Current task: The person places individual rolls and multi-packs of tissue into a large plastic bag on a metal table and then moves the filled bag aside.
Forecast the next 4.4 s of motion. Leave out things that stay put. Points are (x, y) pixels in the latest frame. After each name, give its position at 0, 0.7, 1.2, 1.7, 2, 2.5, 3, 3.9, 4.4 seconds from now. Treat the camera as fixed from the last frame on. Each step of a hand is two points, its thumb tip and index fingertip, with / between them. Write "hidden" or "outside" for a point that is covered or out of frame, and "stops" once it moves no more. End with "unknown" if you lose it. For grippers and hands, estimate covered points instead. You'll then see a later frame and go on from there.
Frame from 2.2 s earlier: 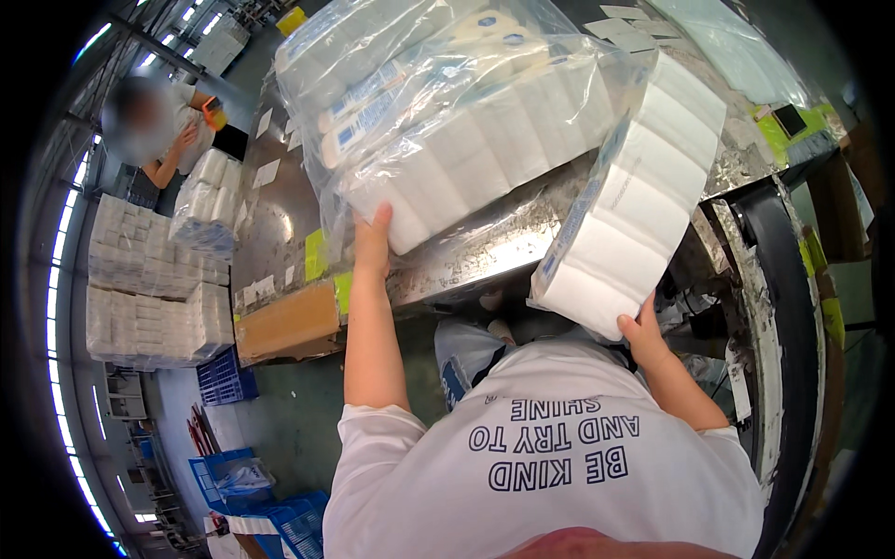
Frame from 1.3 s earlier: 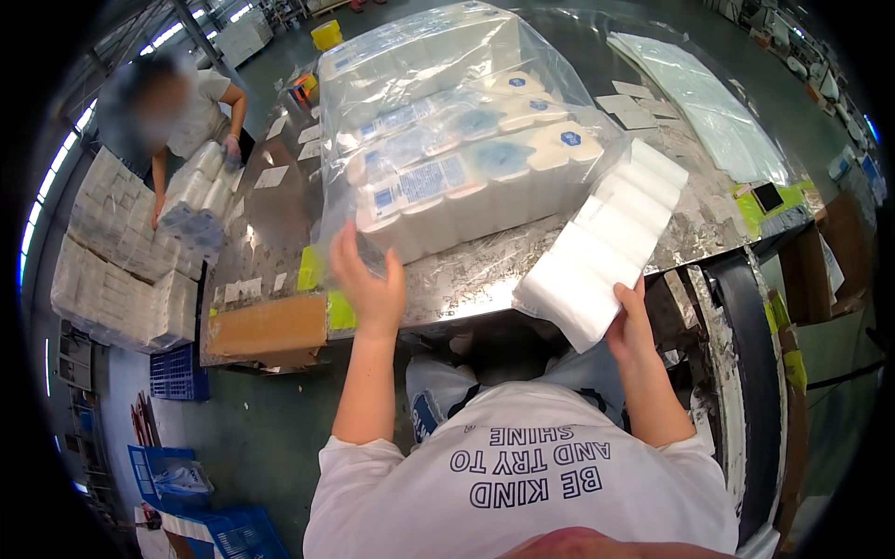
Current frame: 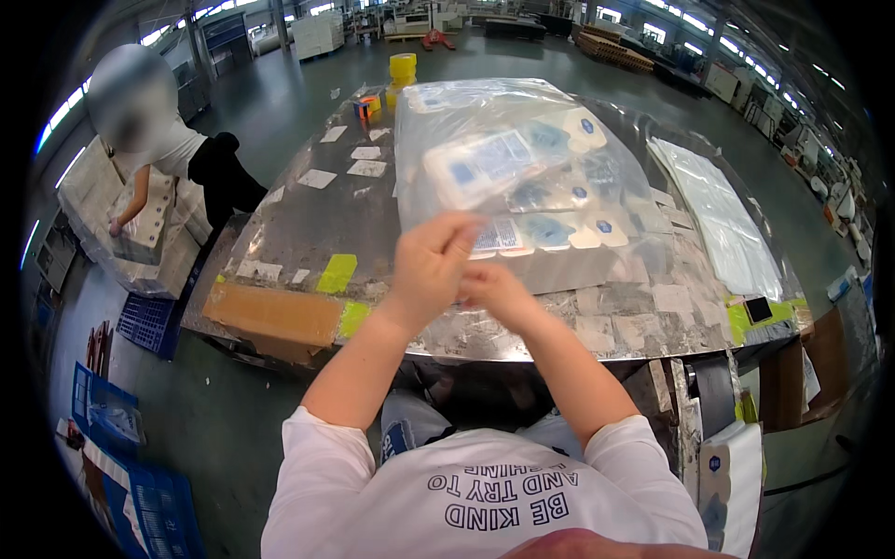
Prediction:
large clear plastic bag: (510, 175) (505, 177) (515, 186) (515, 189) (509, 189) (510, 191) (511, 193) (512, 176) (488, 174)
multi-pack of tissue rolls: (515, 157) (497, 140) stops
multi-pack of tissue rolls: (731, 489) (731, 489) (704, 302) (656, 290) (620, 320) (604, 330) (606, 341) (633, 344) (582, 235)
left hand: (472, 228)/(479, 225) (444, 187)/(445, 180) (441, 191)/(444, 182) (445, 191)/(446, 182) (447, 190)/(448, 182) (448, 190)/(448, 183) (446, 191)/(448, 182) (459, 164)/(467, 164) (436, 200)/(448, 188)
right hand: (458, 285)/(445, 283) (530, 293)/(531, 268) (710, 309)/(717, 298) (654, 323)/(654, 321) (614, 379)/(625, 359) (614, 360)/(615, 346) (587, 398)/(594, 374) (648, 389)/(606, 354) (562, 281)/(557, 257)

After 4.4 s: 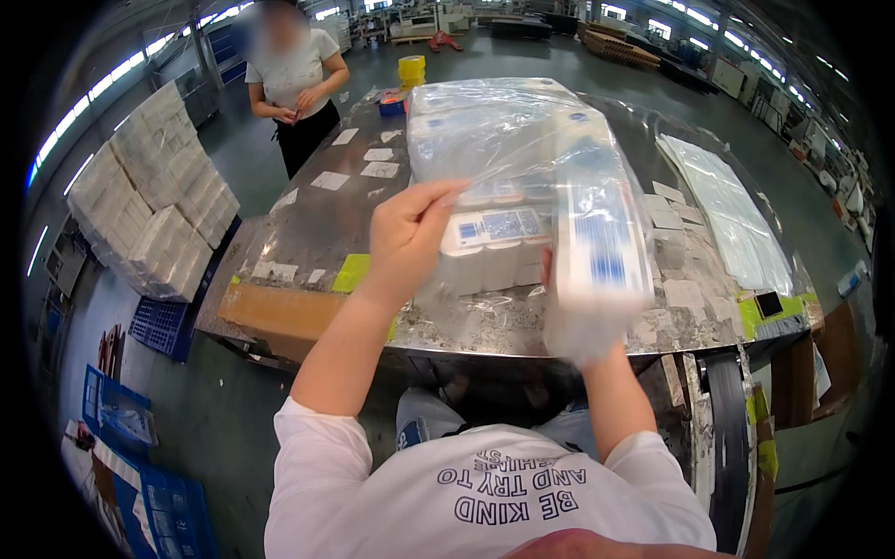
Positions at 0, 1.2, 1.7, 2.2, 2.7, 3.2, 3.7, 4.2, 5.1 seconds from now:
large clear plastic bag: (503, 170) (511, 169) (494, 204) (494, 204) (494, 204) (494, 204) (538, 184) stops
multi-pack of tissue rolls: (594, 231) (523, 157) stops
left hand: (453, 196)/(464, 185) (422, 266)/(428, 252) (570, 467)/(578, 436) (551, 515)/(580, 485) (521, 517)/(551, 520) (570, 290)/(579, 248) (488, 236)/(475, 214) (487, 200)/(473, 203) (482, 202)/(468, 207)
right hand: (576, 276)/(570, 252) (611, 274)/(624, 246) (589, 327)/(598, 307) (593, 327)/(600, 308) (593, 328)/(600, 308) (596, 328)/(602, 310) (588, 331)/(595, 311) (598, 325)/(601, 310) (589, 305)/(591, 292)

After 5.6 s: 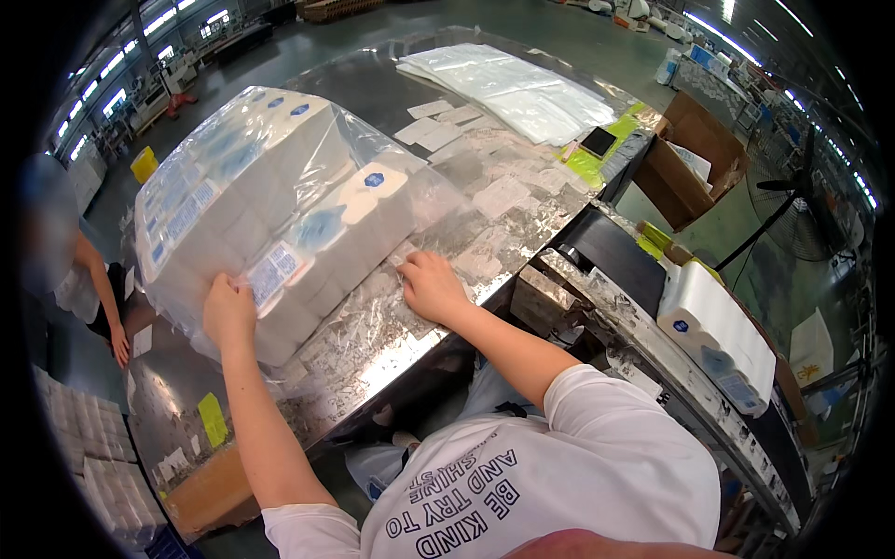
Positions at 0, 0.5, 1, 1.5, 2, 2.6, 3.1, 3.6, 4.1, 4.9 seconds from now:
large clear plastic bag: (280, 217) (277, 223) (279, 220) (279, 216) (276, 226) (276, 223) (252, 184) (251, 216) (284, 196) (192, 393)
multi-pack of tissue rolls: hidden hidden hidden hidden hidden hidden hidden (229, 175) (229, 175) (156, 387)
multi-pack of tissue rolls: (252, 203) (252, 203) (252, 203) (252, 203) (252, 203) (252, 203) (252, 203) (252, 203) (252, 203) (177, 414)
multi-pack of tissue rolls: (717, 335) (717, 335) (589, 225) (463, 233) (468, 281) (482, 298) (379, 368) (274, 220) (281, 216) (208, 460)
left hand: (241, 278)/(233, 291) (241, 279)/(234, 289) (240, 279)/(232, 290) (241, 279)/(231, 289) (242, 275)/(232, 291) (242, 280)/(234, 289) (176, 246)/(181, 233) (224, 338)/(207, 327) (219, 375)/(221, 369) (232, 555)/(235, 553)
right hand: (410, 282)/(404, 269) (542, 258)/(536, 237) (643, 221)/(647, 226) (477, 227)/(484, 221) (501, 352)/(496, 320) (523, 322)/(493, 307) (444, 328)/(406, 342) (336, 242)/(328, 247) (440, 150)/(453, 139) (352, 460)/(355, 453)

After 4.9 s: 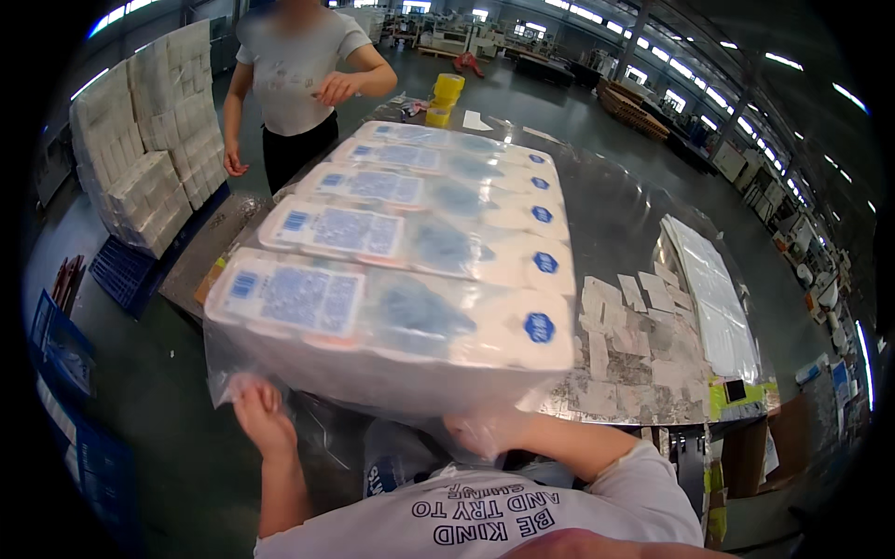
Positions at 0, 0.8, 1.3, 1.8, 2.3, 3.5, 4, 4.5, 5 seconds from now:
large clear plastic bag: (413, 273) (260, 161) stops
multi-pack of tissue rolls: (394, 324) (357, 232) hidden hidden hidden hidden hidden hidden hidden
large clear plastic bag: hidden hidden (720, 307) (715, 310) (649, 293) (549, 317) (546, 326) (543, 334) (519, 356)
left hand: (250, 374)/(255, 376) (486, 425)/(498, 393) (513, 406)/(514, 369) (505, 410)/(510, 375) (521, 401)/(519, 363) (507, 418)/(516, 424) (511, 418)/(515, 423) (514, 421)/(506, 424) (325, 339)/(331, 343)
right hand: (459, 433)/(461, 431) (556, 335)/(551, 329) (696, 358)/(709, 350) (695, 352)/(693, 353) (544, 300)/(543, 299) (554, 418)/(571, 380) (537, 424)/(538, 410) (534, 427)/(557, 431) (663, 357)/(662, 357)

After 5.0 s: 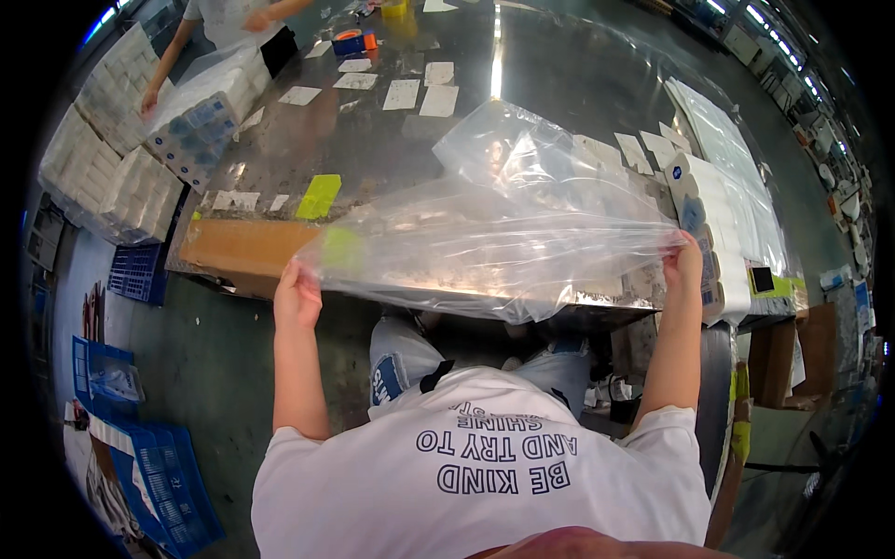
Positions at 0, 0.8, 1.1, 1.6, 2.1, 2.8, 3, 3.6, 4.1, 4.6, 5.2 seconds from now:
large clear plastic bag: (496, 231) (485, 222) (534, 208) (541, 40) (500, 147) (522, 150) (514, 149) (507, 138) (502, 140) (498, 134) (483, 127)
multi-pack of tissue rolls: (710, 238) (710, 238) (710, 238) (710, 238) (710, 238) (700, 232) (686, 217) (680, 202) (667, 198) (656, 231) (619, 301)
left hand: (293, 254)/(300, 256) (391, 119)/(399, 124) (488, 310)/(486, 286) outside (313, 177)/(323, 169) (461, 219)/(464, 206) (459, 218)/(462, 205) (461, 215)/(464, 203) (460, 213)/(461, 203) (460, 216)/(460, 202) (452, 204)/(448, 201)
right hand: (678, 230)/(677, 230) (592, 227)/(613, 200) (672, 189)/(676, 172) (833, 144)/(832, 121) (661, 225)/(657, 206) (712, 267)/(718, 279) (677, 260)/(679, 268) (640, 261)/(639, 264) (626, 263)/(627, 268) (618, 321)/(620, 331) (629, 334)/(615, 312)

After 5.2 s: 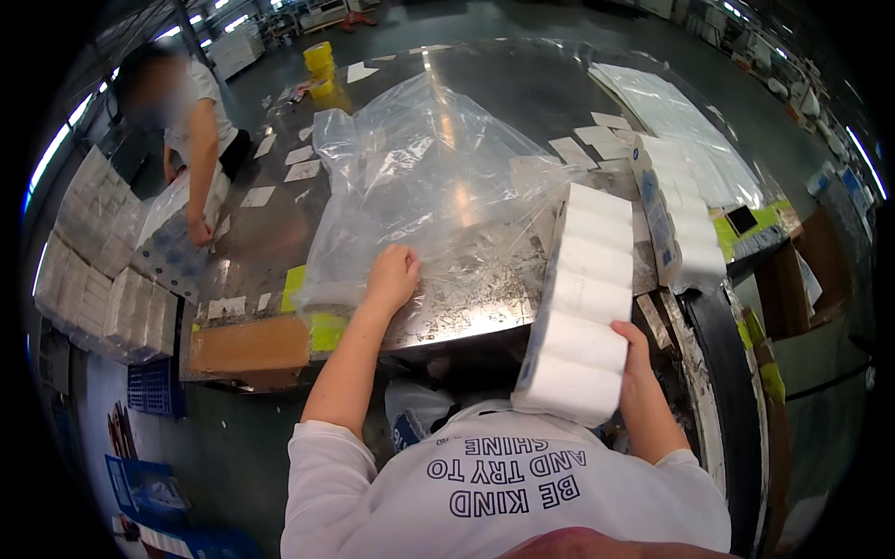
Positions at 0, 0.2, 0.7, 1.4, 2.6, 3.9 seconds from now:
large clear plastic bag: (420, 184) (417, 189) (407, 212) (454, 211) (435, 215) (425, 202)
multi-pack of tissue rolls: (580, 305) (599, 284) (502, 334) (396, 141) stops
multi-pack of tissue rolls: (678, 212) (678, 212) (678, 212) (678, 212) (607, 275) (501, 340)
left hand: (415, 262)/(411, 260) (404, 239)/(400, 237) (426, 188)/(424, 186) (517, 319)/(519, 313) (450, 273)/(446, 268) (378, 173)/(376, 175)
right hand: (613, 329)/(596, 313) (638, 331)/(614, 305) (547, 380)/(524, 363) (475, 343)/(460, 329) (629, 331)/(613, 331) (547, 361)/(510, 357)

